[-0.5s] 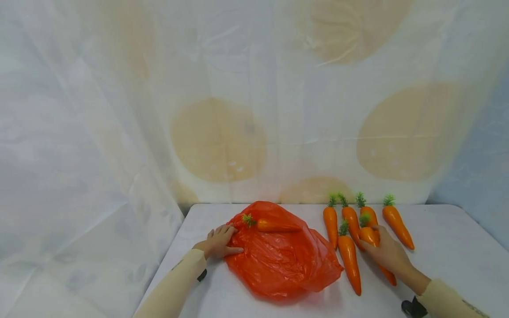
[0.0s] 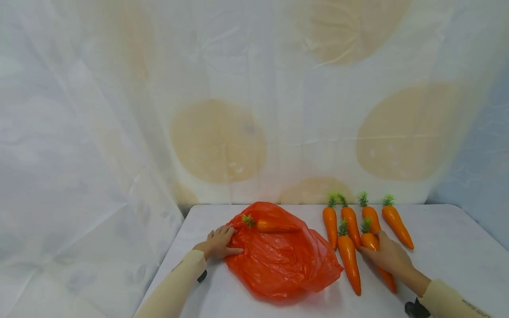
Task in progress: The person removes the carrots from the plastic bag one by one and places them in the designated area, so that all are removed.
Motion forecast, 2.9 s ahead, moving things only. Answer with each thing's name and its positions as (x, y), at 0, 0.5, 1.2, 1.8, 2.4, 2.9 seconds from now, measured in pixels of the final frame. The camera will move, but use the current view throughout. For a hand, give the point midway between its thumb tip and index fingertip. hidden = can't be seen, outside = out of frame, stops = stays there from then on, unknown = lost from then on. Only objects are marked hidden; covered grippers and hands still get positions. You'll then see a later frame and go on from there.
right hand: (368, 242) (368, 245) (389, 226) (400, 226) (395, 219) (374, 211)

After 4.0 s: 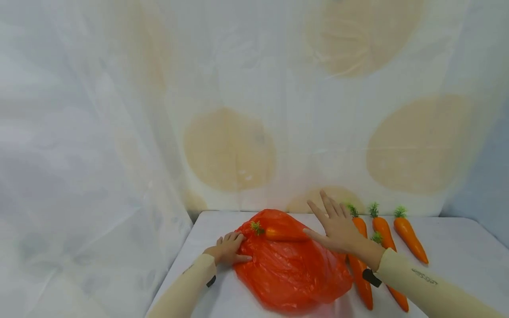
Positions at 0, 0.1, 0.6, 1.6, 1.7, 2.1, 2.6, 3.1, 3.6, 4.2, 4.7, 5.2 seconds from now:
orange toy carrot with green top: (282, 234) (282, 234) (282, 234) (282, 234) (282, 234) (282, 234) (282, 234) (280, 233) (276, 241) (275, 254) (273, 254) (280, 234)
right hand: (308, 217) (306, 216) (294, 217) (265, 241) stops

